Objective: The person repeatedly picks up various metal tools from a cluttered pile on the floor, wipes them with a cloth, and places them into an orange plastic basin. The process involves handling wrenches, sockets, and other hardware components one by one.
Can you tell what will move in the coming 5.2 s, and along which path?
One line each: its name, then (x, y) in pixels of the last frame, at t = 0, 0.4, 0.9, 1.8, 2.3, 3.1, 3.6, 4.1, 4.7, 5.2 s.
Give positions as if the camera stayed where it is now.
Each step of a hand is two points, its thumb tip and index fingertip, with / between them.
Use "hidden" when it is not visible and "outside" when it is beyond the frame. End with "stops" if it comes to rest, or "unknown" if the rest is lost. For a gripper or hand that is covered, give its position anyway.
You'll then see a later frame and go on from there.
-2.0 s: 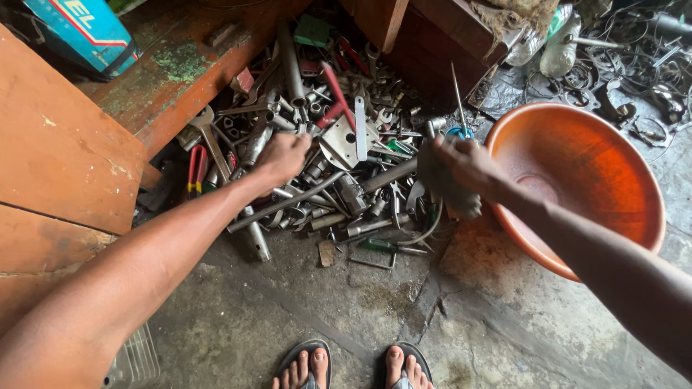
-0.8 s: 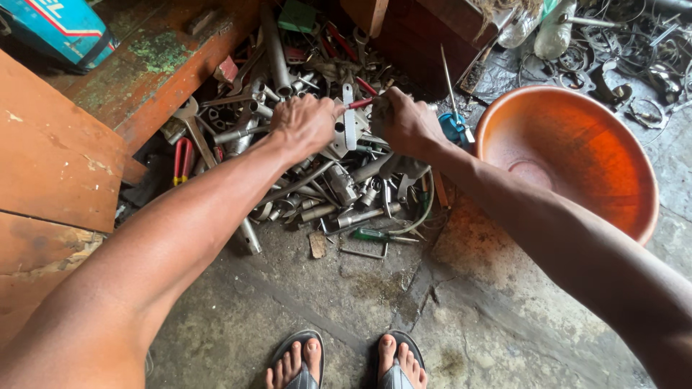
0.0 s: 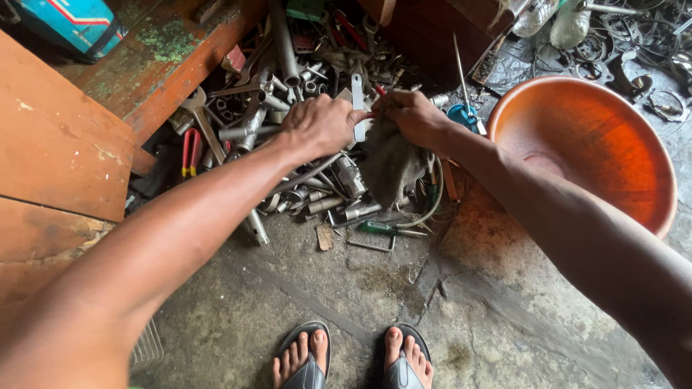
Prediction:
red T-handle socket wrench: (357, 116) (354, 86) (353, 108) (359, 124) (347, 119) (354, 119) (308, 98) (286, 101) (352, 129) (353, 119)
grey wiping cloth: (391, 162) (398, 115) (394, 79) (374, 133) (382, 96) (401, 97) (388, 133) (428, 102) (402, 121) (409, 133)
left hand: (353, 113)/(334, 137) (353, 83)/(337, 106) (329, 118)/(330, 123) (334, 135)/(332, 138) (322, 118)/(323, 131) (333, 121)/(331, 127) (318, 101)/(304, 111) (303, 87)/(293, 97) (330, 131)/(337, 141) (346, 127)/(332, 140)
right hand: (382, 110)/(370, 116) (398, 95)/(392, 80) (374, 114)/(364, 88) (369, 140)/(375, 141) (369, 132)/(360, 119) (372, 131)/(375, 118) (397, 143)/(386, 136) (424, 110)/(408, 97) (396, 92)/(391, 104) (405, 121)/(400, 123)

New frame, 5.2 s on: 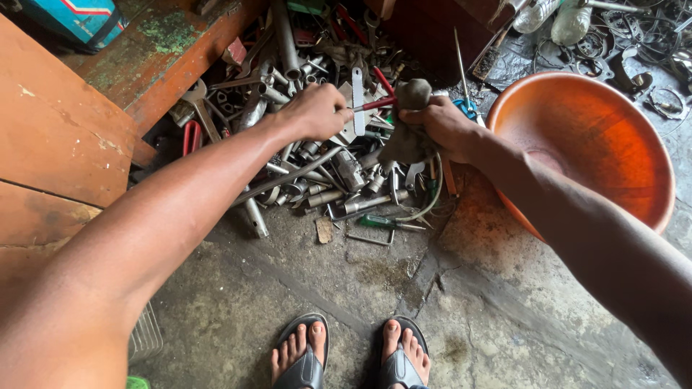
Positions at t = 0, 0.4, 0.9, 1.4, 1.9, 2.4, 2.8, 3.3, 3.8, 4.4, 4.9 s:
red T-handle socket wrench: (351, 109) (393, 107) (542, 133) (566, 186) (563, 164) stops
grey wiping cloth: (409, 124) (491, 110) (635, 112) (565, 123) (415, 120) (355, 162) (348, 175) (355, 152) (367, 142) (386, 131) (400, 192)
steel hammer with pipe handle: (372, 160) (372, 160) (372, 160) (372, 160) (372, 160) (386, 135) (393, 153) (378, 144) (388, 138) (363, 125) (371, 159)
left hand: (345, 118)/(331, 131) (341, 121)/(327, 135) (485, 131)/(487, 131) (444, 151)/(448, 144) (310, 145)/(313, 139) (285, 153)/(290, 151) (277, 155)/(281, 154) (345, 137)/(330, 161) (356, 133)/(347, 147) (339, 115)/(340, 132) (353, 162)/(337, 163)
right hand: (404, 112)/(399, 114) (489, 92)/(484, 95) (626, 106)/(637, 123) (559, 138)/(567, 125) (411, 130)/(411, 107) (366, 181)/(356, 155) (367, 187)/(369, 168) (362, 162)/(365, 144) (369, 147)/(376, 131) (383, 142)/(396, 138) (366, 186)/(358, 166)

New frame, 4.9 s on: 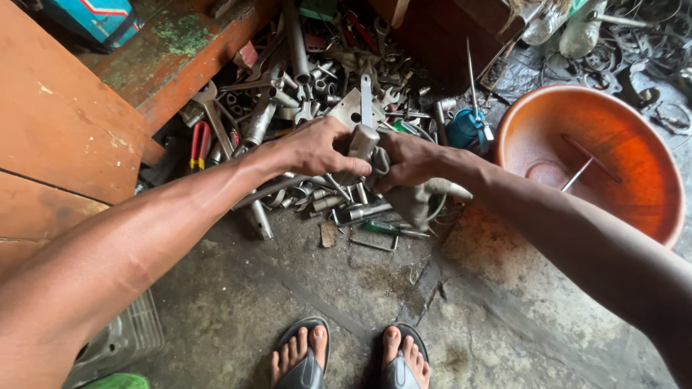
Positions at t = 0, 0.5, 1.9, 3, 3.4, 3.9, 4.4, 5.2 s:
grey wiping cloth: (409, 199) (413, 114) (390, 177) (376, 168) (391, 153) (403, 110) (420, 114) (382, 115)
steel hammer with pipe handle: (400, 168) (381, 105) (365, 107) (327, 120) (316, 117) (343, 135) (348, 151) (332, 172)
left hand: (363, 167)/(346, 167) (325, 88)/(328, 100) (369, 135)/(348, 126) (338, 98)/(334, 98) (335, 105)/(329, 106) (315, 157)/(319, 152) (344, 172)/(347, 161) (361, 175)/(358, 171)
right hand: (375, 191)/(367, 171) (408, 118)/(418, 106) (381, 162)/(379, 163) (371, 167)/(367, 161) (384, 149)/(392, 152) (409, 101)/(397, 98) (403, 130)/(387, 123) (399, 138)/(395, 98)

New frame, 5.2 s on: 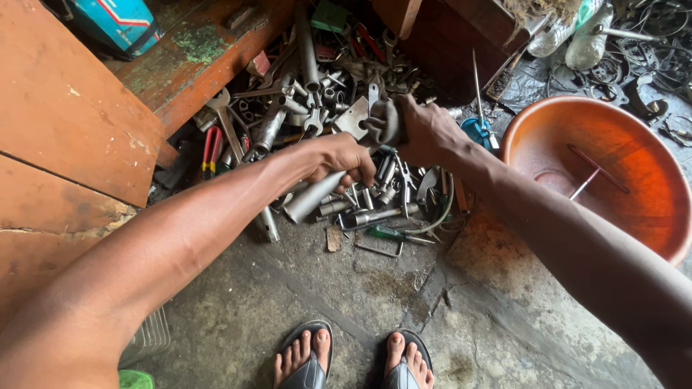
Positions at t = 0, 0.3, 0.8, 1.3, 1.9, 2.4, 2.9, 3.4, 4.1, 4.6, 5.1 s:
grey wiping cloth: (387, 124) (397, 151) (390, 143) (399, 132) (421, 170) (417, 150) (430, 164) (404, 152) (395, 140) (424, 117) (424, 144)
steel hammer with pipe handle: (337, 178) (333, 150) (304, 137) (322, 118) (332, 131) (345, 120) (366, 119) (341, 117) (329, 120) (353, 129) (427, 138)
left hand: (365, 182)/(363, 179) (328, 161)/(327, 155) (321, 139)/(333, 139) (316, 125)/(336, 124) (346, 135)/(351, 141) (358, 122)/(347, 128) (372, 125)/(359, 131) (329, 115)/(331, 122) (339, 116)/(329, 125) (334, 155)/(332, 145) (406, 147)/(401, 125)
right hand: (403, 147)/(400, 109) (383, 149)/(380, 141) (392, 150)/(384, 130) (395, 105)/(389, 116) (393, 139)/(395, 140) (402, 115)/(397, 116) (398, 130)/(407, 126) (387, 120)/(381, 130) (396, 112)/(383, 111) (443, 80)/(416, 95) (416, 107)/(409, 118)

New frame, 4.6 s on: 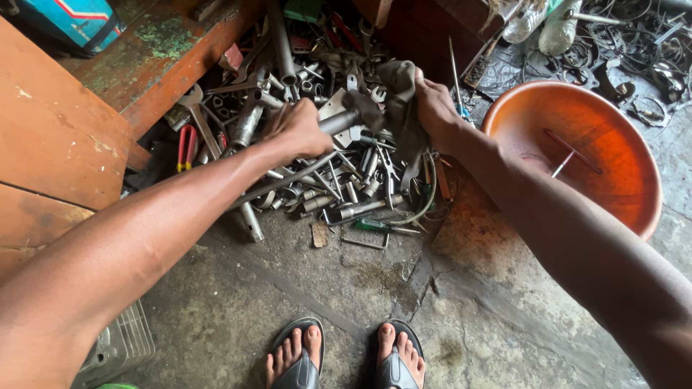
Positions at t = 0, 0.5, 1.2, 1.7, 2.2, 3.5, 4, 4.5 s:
grey wiping cloth: (402, 108) (404, 136) (552, 185) (467, 141) (389, 137) (374, 179) (391, 167) (385, 160)
steel hammer with pipe handle: (324, 128) (394, 140) (548, 168) (526, 190) stops
thin flat metal tool: hidden hidden hidden hidden hidden (358, 168) (356, 147) (344, 149)
left hand: (313, 151)/(311, 142) (386, 140)/(380, 118) (301, 151)/(303, 145) (292, 154)/(294, 153) (282, 161)/(283, 156) (290, 165)/(289, 159) (298, 161)/(299, 160) (352, 144)/(339, 171)
right hand: (420, 70)/(393, 86) (394, 99)/(388, 110) (563, 143)/(550, 143) (450, 139)/(459, 138) (394, 147)/(397, 138) (384, 194)/(390, 165) (379, 166)/(374, 158) (376, 169)/(365, 153)

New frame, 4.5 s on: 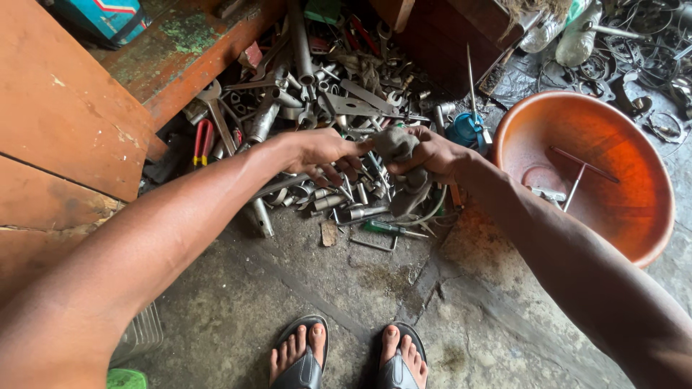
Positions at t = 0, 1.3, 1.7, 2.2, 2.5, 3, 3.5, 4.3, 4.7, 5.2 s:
grey wiping cloth: (402, 162) (426, 181) (426, 174) (434, 166) (436, 152) (430, 161) (425, 141) (442, 183) (415, 147) (423, 174)
thin flat metal tool: (362, 149) (366, 127) (379, 121) (378, 120) (371, 122) (373, 134) (361, 122) (370, 126) (364, 135) (364, 127)
left hand: (372, 144)/(356, 171) (376, 125)/(377, 121) (377, 117)/(365, 135) (371, 117)/(356, 136) (341, 109)/(319, 121) (354, 122)/(342, 135) (321, 104)/(310, 121) (353, 120)/(345, 131) (323, 118)/(312, 133) (353, 120)/(342, 137)
right hand: (394, 171)/(383, 154) (371, 145)/(372, 152) (377, 131)/(378, 148) (376, 133)/(377, 112) (398, 137)/(399, 120) (385, 143)/(387, 124) (399, 144)/(398, 121) (378, 139)/(377, 124) (394, 153)/(393, 143) (363, 138)/(372, 135)

